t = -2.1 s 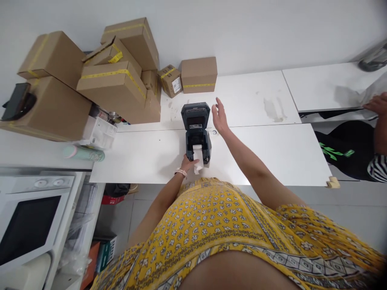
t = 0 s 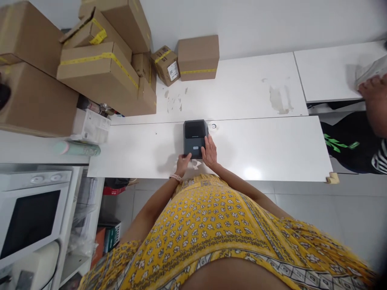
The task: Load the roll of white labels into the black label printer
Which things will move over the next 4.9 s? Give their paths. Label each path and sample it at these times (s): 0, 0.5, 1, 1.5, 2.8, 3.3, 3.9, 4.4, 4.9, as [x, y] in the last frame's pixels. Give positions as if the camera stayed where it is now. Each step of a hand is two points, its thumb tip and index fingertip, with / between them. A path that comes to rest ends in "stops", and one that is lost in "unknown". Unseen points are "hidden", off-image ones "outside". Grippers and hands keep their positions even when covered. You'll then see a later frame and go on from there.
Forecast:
black label printer: [195, 139] [195, 141] [194, 141] [194, 137] [195, 136] [195, 136] [195, 136] [197, 139] [195, 130]
thin white label roll with black core: hidden hidden hidden [195, 145] [209, 153] [217, 145] stops
thick white label roll: [213, 127] [213, 127] [213, 127] [213, 127] [213, 127] [213, 127] [213, 126] [193, 134] [195, 138]
left hand: [191, 152]/[187, 153] [201, 160]/[201, 163] [179, 150]/[179, 152] [177, 131]/[184, 133] [188, 142]/[186, 142] unknown
right hand: [202, 147]/[206, 135] [197, 148]/[205, 135] [194, 147]/[205, 133] [207, 131]/[209, 124] [210, 158]/[205, 153] [218, 148]/[214, 142] [210, 131]/[216, 121] [195, 139]/[194, 128] [192, 143]/[190, 132]

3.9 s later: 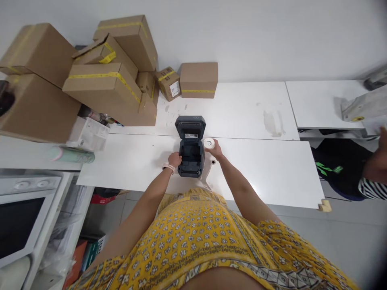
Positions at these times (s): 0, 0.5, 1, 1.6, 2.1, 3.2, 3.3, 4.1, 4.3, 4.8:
thick white label roll: [209, 144] [188, 152] [190, 154] [190, 154] [189, 154] hidden hidden hidden hidden hidden
left hand: [180, 157]/[180, 157] [181, 157]/[181, 157] [182, 157]/[181, 158] [182, 158]/[181, 157] [185, 110]/[187, 112] [195, 155]/[195, 149] [194, 156]/[194, 148] [179, 162]/[177, 155] [179, 180]/[181, 180] [192, 181]/[188, 183]
right hand: [206, 149]/[212, 139] [190, 156]/[190, 145] [188, 159]/[186, 148] [191, 188]/[186, 179] [190, 188]/[186, 181] [199, 152]/[200, 143] [195, 152]/[196, 143] [195, 162]/[194, 152] [195, 174]/[191, 164] [196, 173]/[191, 165]

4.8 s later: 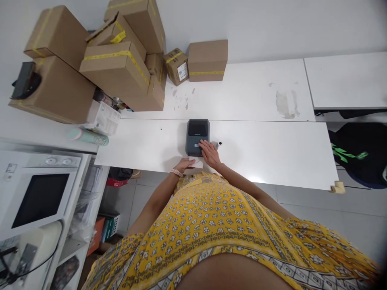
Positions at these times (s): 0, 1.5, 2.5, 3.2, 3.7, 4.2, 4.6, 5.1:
black label printer: [197, 138] [198, 137] [198, 128] stops
thin white label roll with black core: [220, 144] [220, 144] [220, 144] [220, 144] [220, 144] [220, 144] [219, 145] [197, 136]
thick white label roll: hidden hidden [196, 134] [196, 134] [223, 123] [217, 126] stops
left hand: [199, 159]/[195, 162] [191, 141]/[190, 140] stops
right hand: [203, 151]/[198, 144] [199, 143]/[209, 137] [199, 134]/[198, 128] [197, 142]/[192, 129] [220, 129]/[225, 118] [217, 133]/[222, 123] [218, 147]/[218, 143] [199, 137]/[199, 133]

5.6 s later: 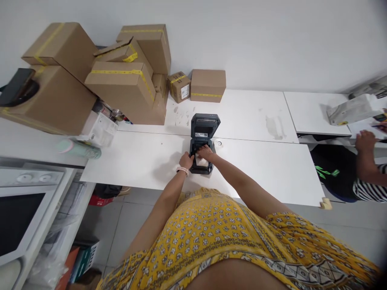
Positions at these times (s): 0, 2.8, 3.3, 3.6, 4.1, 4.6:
black label printer: [203, 147] [202, 154] stops
left hand: [193, 156]/[190, 156] [201, 173]/[197, 170] [206, 177]/[202, 178] [205, 178]/[202, 179] [197, 177]/[194, 178] [190, 157]/[193, 157]
right hand: [199, 156]/[199, 155] [204, 164]/[214, 152] [201, 161]/[213, 150] [201, 161]/[212, 149] [200, 161]/[213, 150] [209, 160]/[215, 153]

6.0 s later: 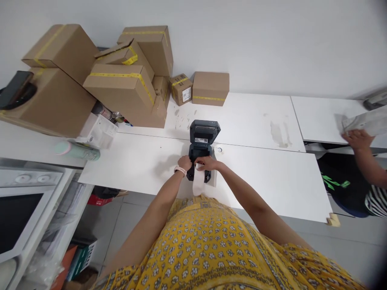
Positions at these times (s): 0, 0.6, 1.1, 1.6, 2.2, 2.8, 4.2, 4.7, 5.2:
black label printer: [201, 153] [199, 154] [199, 155] [200, 157] [200, 152] [201, 150] [202, 161] stops
thin white label roll with black core: [198, 167] [227, 166] [222, 165] stops
thick white label roll: [220, 151] [220, 151] [221, 151] [230, 146] [199, 157] [199, 156] [203, 162] hidden hidden
left hand: [195, 160]/[193, 160] [190, 161]/[189, 161] [189, 160]/[187, 162] [190, 160]/[189, 163] [190, 161]/[189, 163] [191, 160]/[190, 163] [197, 182]/[192, 186] [188, 185]/[186, 184] [200, 176]/[192, 163]
right hand: [198, 170]/[195, 165] [227, 169]/[225, 164] [225, 162]/[227, 151] [225, 149]/[229, 142] [198, 165]/[195, 152] [196, 174]/[193, 163] [208, 140]/[202, 137] [202, 179]/[201, 168] [203, 176]/[209, 157]

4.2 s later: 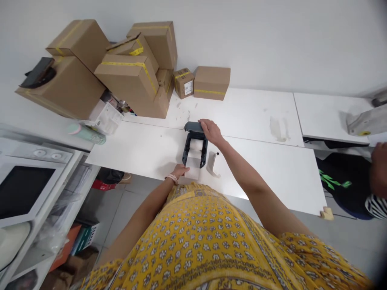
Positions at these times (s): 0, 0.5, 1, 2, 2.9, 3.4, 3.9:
left hand: [192, 168]/[187, 171] [183, 170]/[181, 169] [194, 161]/[188, 151] [192, 170]/[188, 167] [188, 169]/[183, 170] [188, 149]/[188, 152] [184, 148]/[188, 152]
right hand: [201, 123]/[197, 123] [196, 164]/[196, 154] [198, 162]/[204, 145] [196, 163]/[204, 144] [194, 156]/[206, 141] [193, 155]/[207, 140] [203, 153]/[207, 151]

